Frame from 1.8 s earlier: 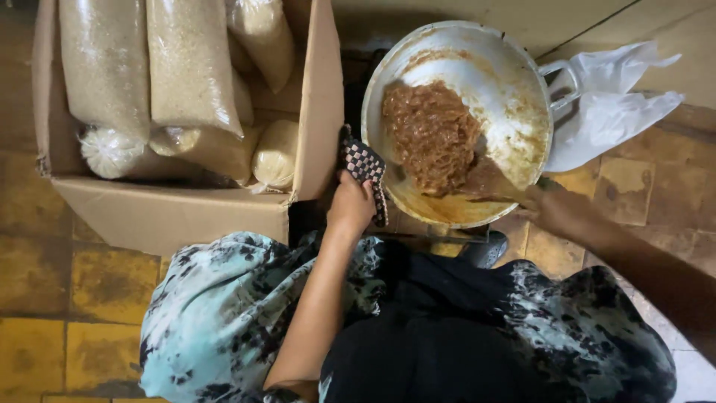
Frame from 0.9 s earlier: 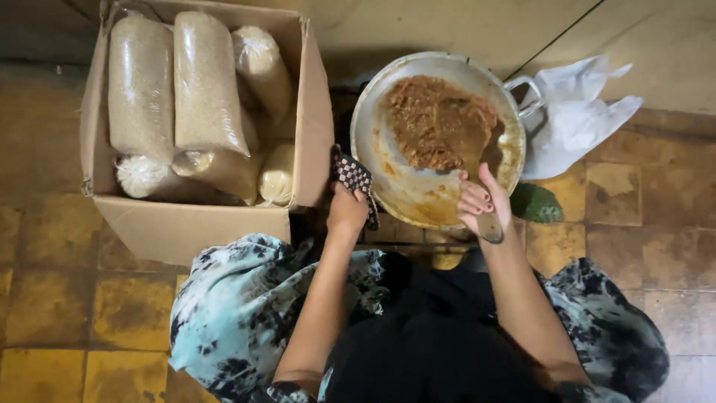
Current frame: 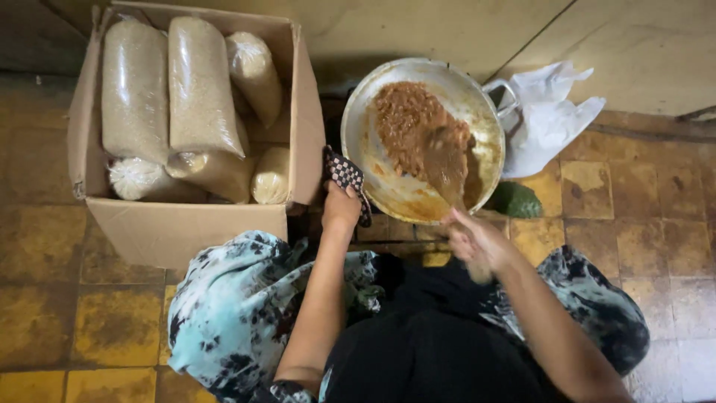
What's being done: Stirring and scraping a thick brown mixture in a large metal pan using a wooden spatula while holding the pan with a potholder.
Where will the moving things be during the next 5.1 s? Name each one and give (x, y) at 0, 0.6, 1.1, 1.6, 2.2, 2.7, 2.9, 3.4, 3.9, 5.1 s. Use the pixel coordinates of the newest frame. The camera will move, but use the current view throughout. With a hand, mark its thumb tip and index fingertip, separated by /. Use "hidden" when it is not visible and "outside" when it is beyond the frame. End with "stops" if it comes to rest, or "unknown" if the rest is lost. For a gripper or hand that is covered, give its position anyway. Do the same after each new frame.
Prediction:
wooden spatula: (454, 193) (538, 133) (461, 185) (408, 147) (473, 177) (455, 193) (492, 174) (511, 138) (434, 191) (482, 97)
checkered potholder: (346, 175) (346, 178) (350, 177) (344, 176) (346, 178) (349, 182) (348, 183) (345, 178) (348, 177) (321, 83)
left hand: (347, 188)/(341, 189) (349, 188)/(342, 190) (355, 187)/(347, 181) (348, 189)/(340, 187) (347, 192)/(333, 196) (348, 196)/(337, 199) (347, 196)/(337, 198) (343, 193)/(331, 199) (349, 192)/(333, 186) (313, 103)/(279, 88)
right hand: (453, 206)/(447, 222) (586, 146)/(574, 144) (474, 200)/(471, 191) (411, 148)/(402, 163) (480, 179)/(458, 196) (461, 210)/(458, 229) (504, 211)/(522, 195) (549, 149)/(543, 148) (434, 205)/(445, 197) (479, 132)/(491, 140)

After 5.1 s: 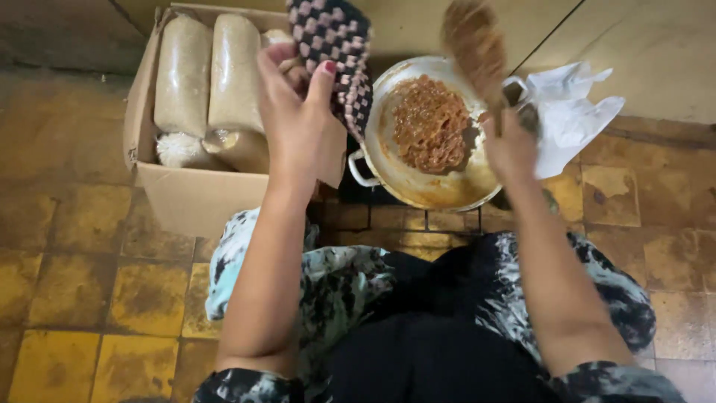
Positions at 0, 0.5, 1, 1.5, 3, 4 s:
wooden spatula: (490, 84) (495, 126) (515, 125) (523, 130) (535, 145) (504, 137)
checkered potholder: (333, 47) (266, 38) (229, 27) (236, 31) (261, 47) (348, 184)
left hand: (326, 63)/(299, 51) (256, 46)/(250, 56) (216, 30)/(208, 43) (213, 33)/(210, 44) (246, 51)/(232, 53) (340, 194)/(332, 193)
right hand: (487, 117)/(499, 126) (510, 146)/(517, 145) (519, 143)/(535, 138) (532, 155)/(543, 147) (554, 164)/(560, 159) (525, 147)/(522, 147)

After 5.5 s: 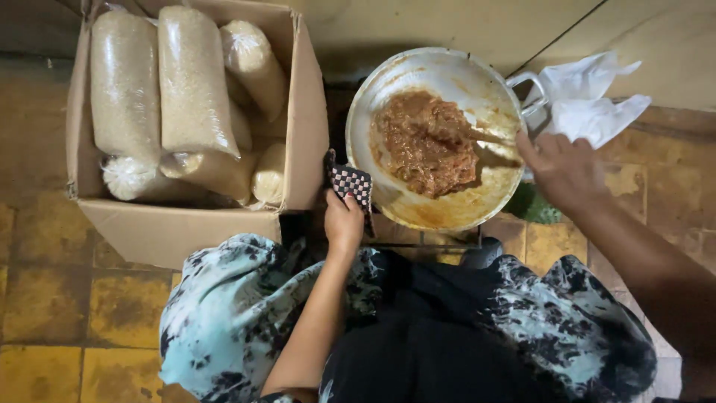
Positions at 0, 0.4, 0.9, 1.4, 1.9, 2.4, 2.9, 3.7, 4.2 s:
wooden spatula: (498, 141) (527, 160) (557, 171) (547, 154) (532, 142) (506, 129) (499, 101) (524, 139) (526, 170)
right hand: (541, 164)/(524, 132) (581, 179)/(565, 166) (578, 191)/(594, 187) (572, 175)/(570, 183) (546, 164)/(552, 157) (536, 147)/(533, 138) (518, 118)/(521, 97) (572, 148)/(551, 127) (579, 174)/(569, 166)

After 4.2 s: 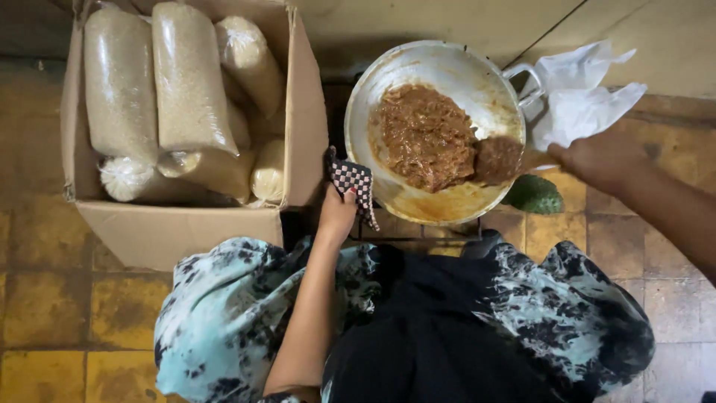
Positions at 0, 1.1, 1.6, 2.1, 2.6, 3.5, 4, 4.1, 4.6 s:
wooden spatula: (526, 159) (472, 159) (503, 144) (525, 181) (523, 151) (421, 136) (492, 172) (485, 143) (521, 174)
right hand: (579, 162)/(568, 154) (485, 157)/(475, 182) (510, 175)/(474, 177) (558, 195)/(560, 197) (547, 161)/(562, 152) (417, 129)/(410, 158) (490, 182)/(479, 216) (478, 168)/(465, 183) (550, 203)/(558, 193)

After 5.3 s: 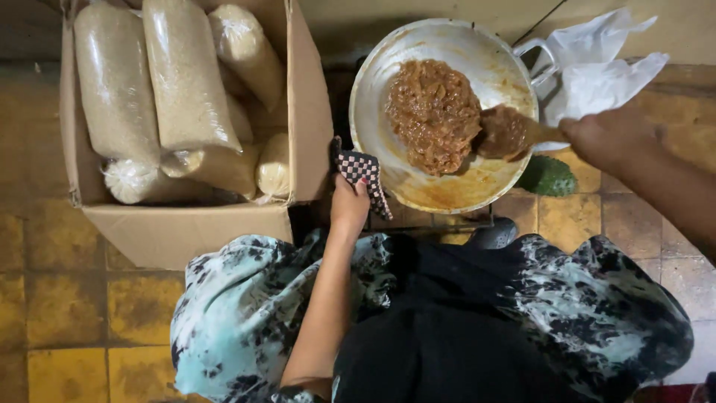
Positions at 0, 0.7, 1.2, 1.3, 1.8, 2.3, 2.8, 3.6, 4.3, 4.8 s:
wooden spatula: (535, 133) (412, 150) (487, 160) (494, 177) (484, 164) (531, 176) (426, 163) (452, 187) (435, 143) (526, 165)
right hand: (586, 145)/(580, 140) (403, 168)/(418, 167) (498, 164)/(476, 175) (503, 182)/(482, 194) (484, 183)/(479, 186) (549, 197)/(574, 184) (423, 189)/(436, 177) (474, 213)/(483, 226) (442, 137)/(432, 166) (544, 200)/(567, 195)

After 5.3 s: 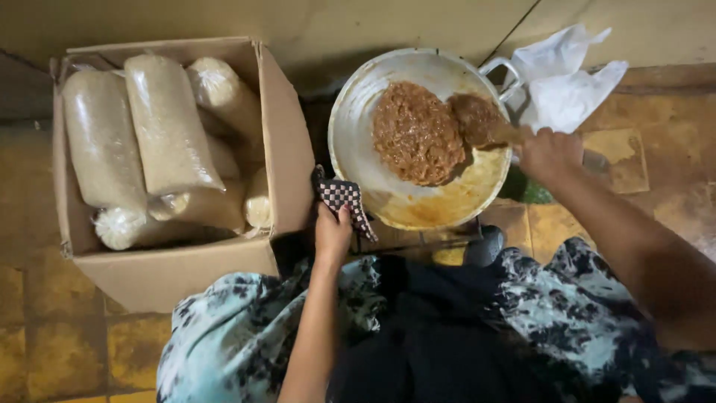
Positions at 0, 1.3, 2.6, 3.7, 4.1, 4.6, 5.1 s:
wooden spatula: (506, 132) (520, 150) (509, 158) (473, 180) (508, 131) (533, 183) (503, 157)
checkered potholder: (341, 198) (341, 196) (338, 194) (335, 182) stops
left hand: (344, 208)/(335, 208) (341, 207)/(334, 210) (339, 204)/(335, 204) (335, 191)/(323, 189) (335, 190)/(326, 187) (336, 193)/(328, 187) (337, 195)/(333, 191)
right hand: (515, 149)/(527, 132) (533, 170)/(557, 160) (554, 162)/(544, 158) (485, 182)/(466, 199) (515, 171)/(488, 186) (569, 189)/(580, 203) (522, 175)/(527, 157)

